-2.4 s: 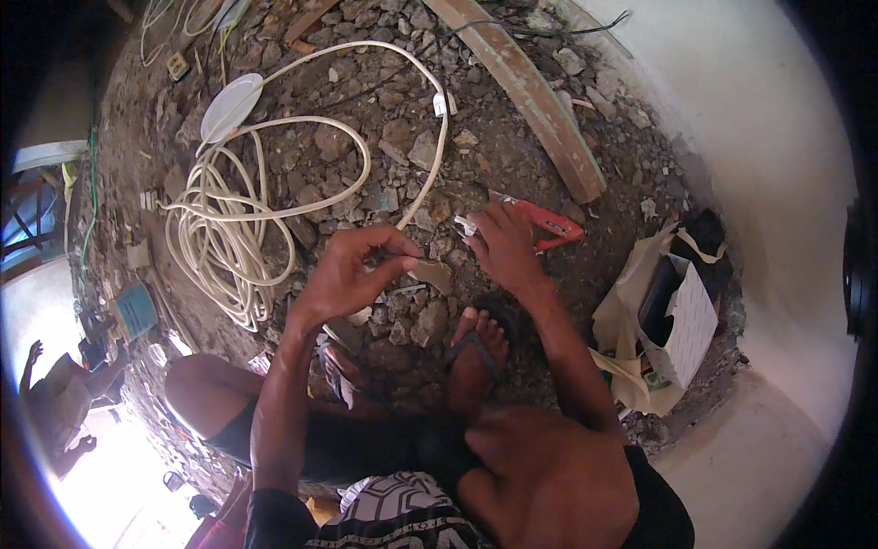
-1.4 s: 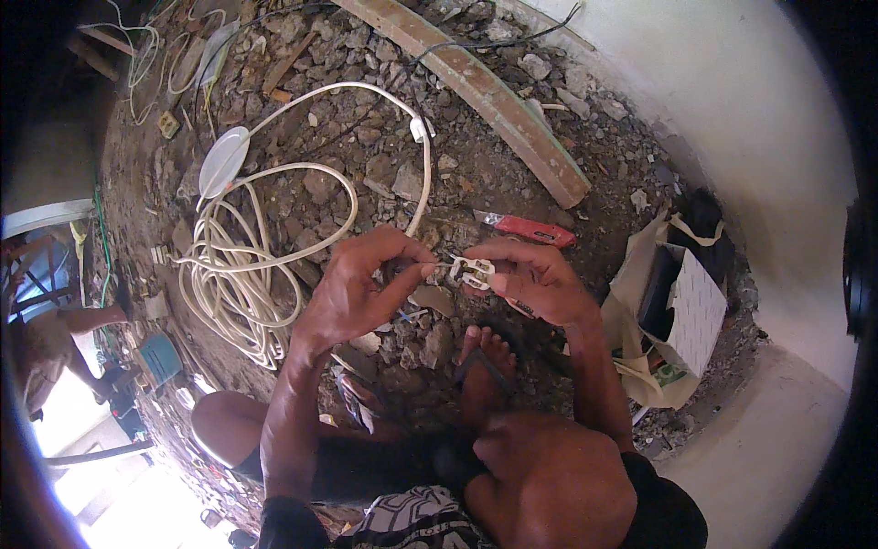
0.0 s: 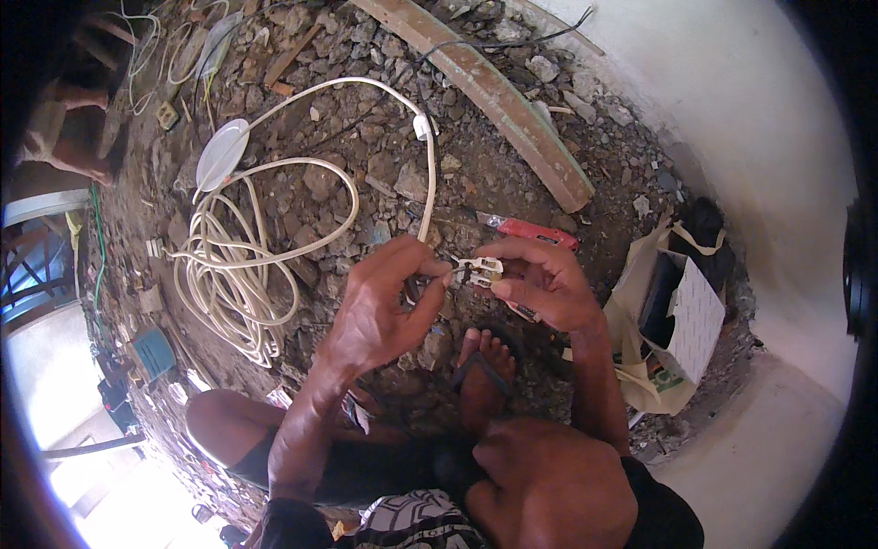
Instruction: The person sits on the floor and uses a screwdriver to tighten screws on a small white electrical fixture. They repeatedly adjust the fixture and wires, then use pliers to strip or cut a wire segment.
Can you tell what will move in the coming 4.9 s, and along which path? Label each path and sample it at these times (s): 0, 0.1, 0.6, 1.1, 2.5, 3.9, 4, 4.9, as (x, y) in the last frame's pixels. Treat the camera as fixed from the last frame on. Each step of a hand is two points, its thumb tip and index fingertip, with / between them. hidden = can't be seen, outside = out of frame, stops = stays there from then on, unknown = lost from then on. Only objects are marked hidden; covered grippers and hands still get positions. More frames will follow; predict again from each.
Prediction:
small white electrical fixture: (479, 272) (479, 272) (483, 270) (480, 267) (477, 271) (487, 256) stops
coiled white cable: (431, 195) (433, 193) (428, 193) (428, 192) (428, 185) (413, 180) stops
left hand: (438, 281)/(438, 271) (442, 281)/(442, 271) (446, 283)/(454, 267) (443, 281)/(446, 271) (442, 278)/(440, 268) (451, 271)/(445, 261) (450, 271)/(445, 260) (448, 304)/(451, 263)
right hand: (499, 290)/(480, 251) (498, 289)/(480, 251) (499, 288)/(486, 249) (497, 288)/(483, 250) (494, 284)/(482, 254) (502, 274)/(497, 240) stops

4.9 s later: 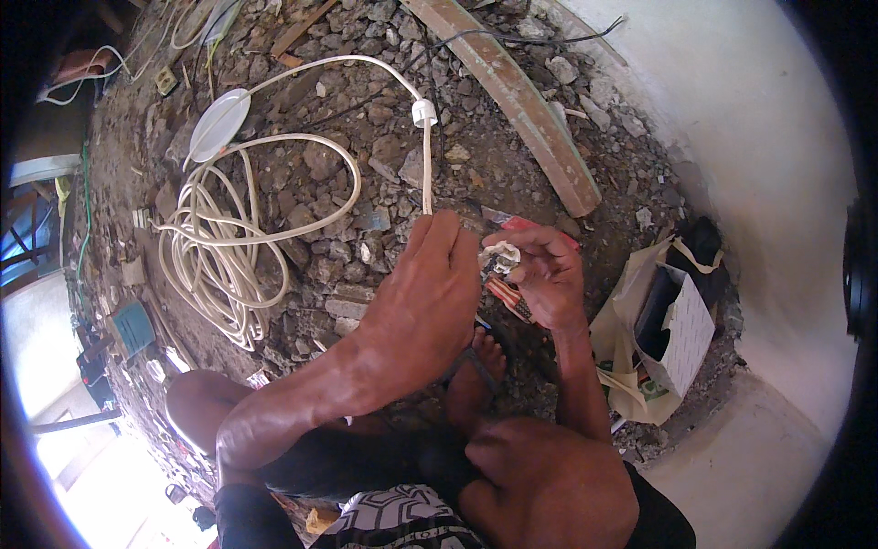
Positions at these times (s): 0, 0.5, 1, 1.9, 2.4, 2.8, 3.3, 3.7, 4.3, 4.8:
small white electrical fixture: (501, 257) (497, 260) (488, 261) (479, 259) (469, 260) (451, 258) (428, 264) (437, 271) (420, 271) (418, 272)
coiled white cable: (427, 172) (428, 172) (444, 171) (444, 167) (438, 163) (435, 163) (416, 174) (423, 170) (418, 170) (417, 174)
left hand: (455, 301)/(464, 259) (454, 301)/(459, 266) (442, 273)/(453, 253) (444, 254)/(447, 252) (421, 286)/(440, 260) (413, 248)/(416, 229) (400, 270)/(403, 253) (404, 258)/(416, 253) (397, 255)/(407, 245) (405, 257)/(417, 252)
right hand: (515, 275)/(512, 239) (509, 278)/(506, 245) (503, 286)/(502, 249) (496, 278)/(493, 247) (485, 278)/(481, 249) (462, 279)/(463, 248) (441, 284)/(446, 258) (447, 289)/(451, 262) (432, 290)/(438, 264) (482, 301)/(493, 280)

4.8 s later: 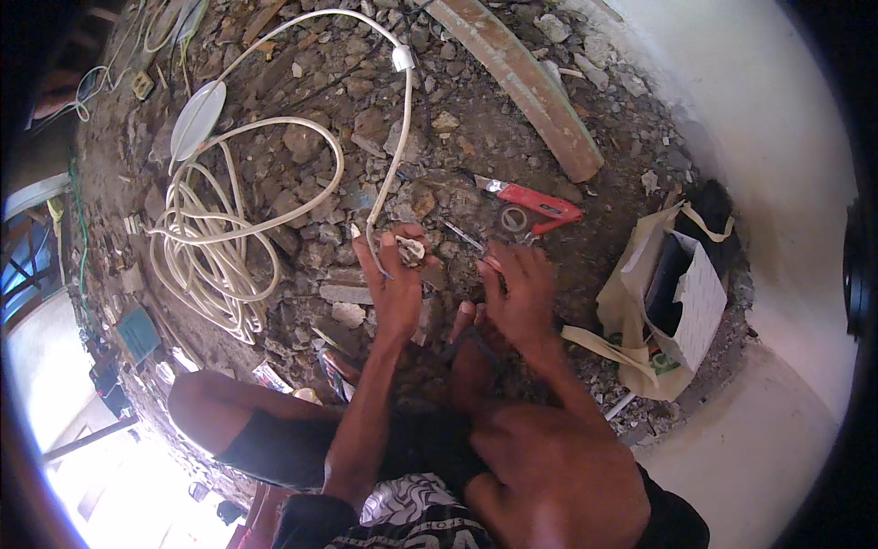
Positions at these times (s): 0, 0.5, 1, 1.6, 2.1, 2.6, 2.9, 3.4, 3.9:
small white electrical fixture: (410, 250) (407, 243) (436, 240) hidden hidden hidden hidden hidden (441, 216)
coiled white cable: (402, 145) (396, 134) (413, 134) (400, 129) (409, 129) (390, 123) (411, 116) (392, 130) (414, 117)
orange-handled screwdriver: (488, 257) (502, 275) (490, 236) (470, 212) (475, 216) (454, 214) (462, 212) (478, 209) (496, 205)
left hand: (395, 235)/(408, 229) (386, 230)/(380, 225) (411, 225)/(409, 225) (413, 214)/(414, 217) (426, 218)/(428, 216) (399, 209)/(399, 212) (380, 181)/(382, 178) (397, 188)/(383, 174) (428, 231)/(419, 204)
right hand: (482, 276)/(492, 253) (507, 291)/(516, 271) (457, 255)/(465, 244) (437, 225)/(453, 194) (445, 233)/(445, 202) (424, 224)/(421, 199) (397, 213)/(396, 188) (399, 211)/(398, 187) (455, 232)/(458, 206)

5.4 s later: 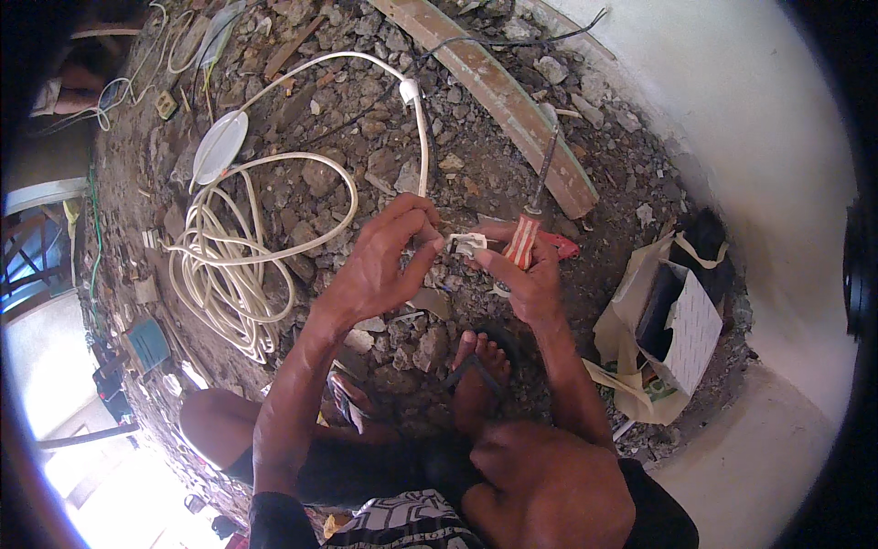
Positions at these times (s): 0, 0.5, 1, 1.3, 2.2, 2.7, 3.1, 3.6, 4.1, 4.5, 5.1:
small white electrical fixture: (466, 244) (467, 243) (467, 248) (438, 257) (431, 253) (428, 259) (437, 260) (435, 259) (447, 248) stops
coiled white cable: (424, 151) (423, 153) (428, 154) (418, 162) (408, 158) (403, 160) (406, 163) (400, 160) (410, 159) (408, 155) (404, 155)
orange-handled screwdriver: (524, 236) (520, 230) (517, 235) (483, 250) (458, 252) (458, 257) (505, 299) (499, 312) (511, 304) (511, 305) (503, 297)
left hand: (438, 247)/(435, 238) (440, 240)/(438, 225) (440, 241)/(443, 228) (412, 255)/(420, 241) (411, 260)/(427, 241) (415, 262)/(425, 248) (420, 263)/(428, 249) (420, 262)/(426, 247) (429, 255)/(438, 237) (433, 249)/(441, 234) (436, 247)/(437, 232)
right hand: (482, 254)/(483, 230) (484, 251)/(480, 228) (479, 256)/(477, 235) (447, 267)/(449, 246) (432, 270)/(437, 250) (437, 274)/(446, 263) (490, 312)/(499, 294) (495, 332)/(505, 304) (509, 323)/(519, 297) (510, 323)/(521, 296) (507, 316)/(514, 289)

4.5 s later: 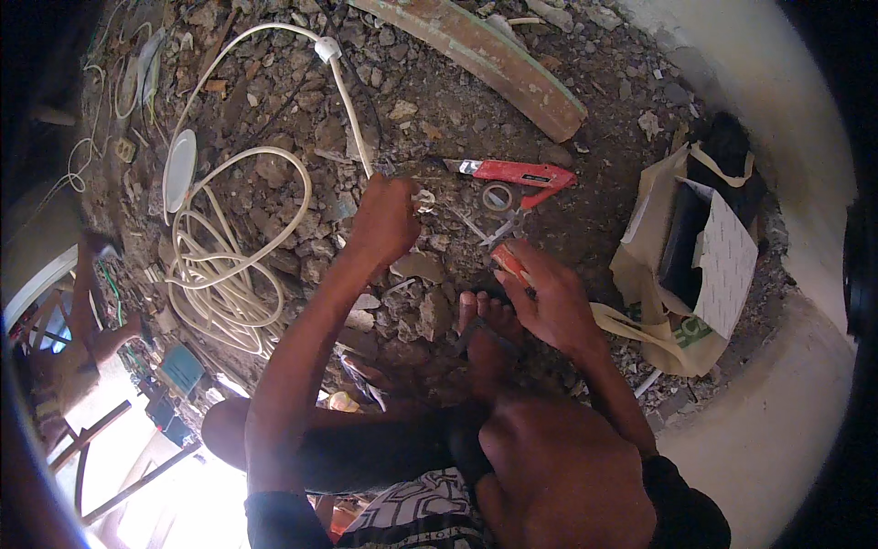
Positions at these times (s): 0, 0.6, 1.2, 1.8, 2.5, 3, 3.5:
orange-handled screwdriver: (505, 258) (493, 250) (491, 249) (495, 247) (469, 228) (469, 226) (497, 237)
right hand: (507, 278)/(515, 245) (502, 272)/(504, 239) (498, 273)/(500, 238) (502, 270)/(502, 236) (494, 264)/(475, 223) (497, 262)/(476, 222) (517, 256)/(504, 221)

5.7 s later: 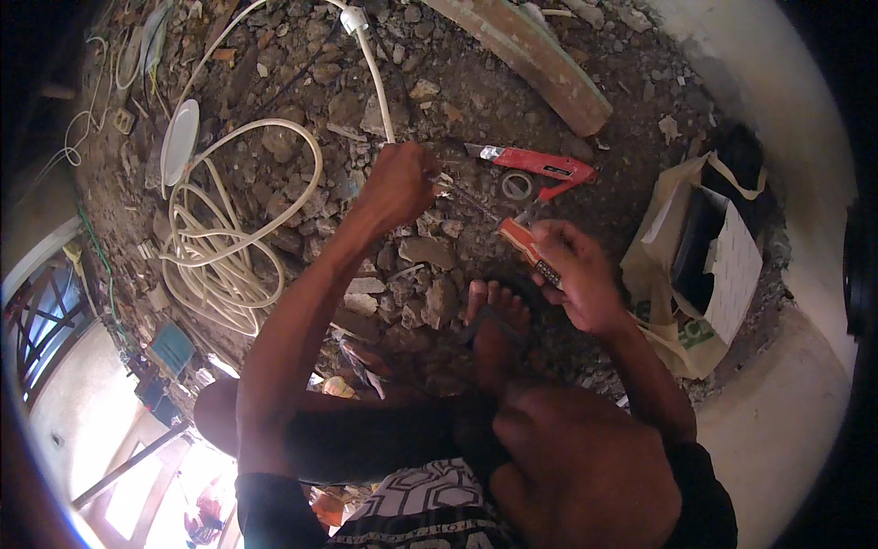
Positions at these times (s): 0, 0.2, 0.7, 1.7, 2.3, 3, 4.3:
orange-handled screwdriver: (516, 235) (515, 235) (519, 229) (514, 235) (514, 235) (512, 234) (480, 237)
right hand: (533, 249)/(536, 241) (528, 254)/(537, 242) (529, 248)/(541, 233) (518, 260)/(527, 225) (519, 251)/(516, 222) (515, 251)/(514, 220) (476, 248)/(460, 208)

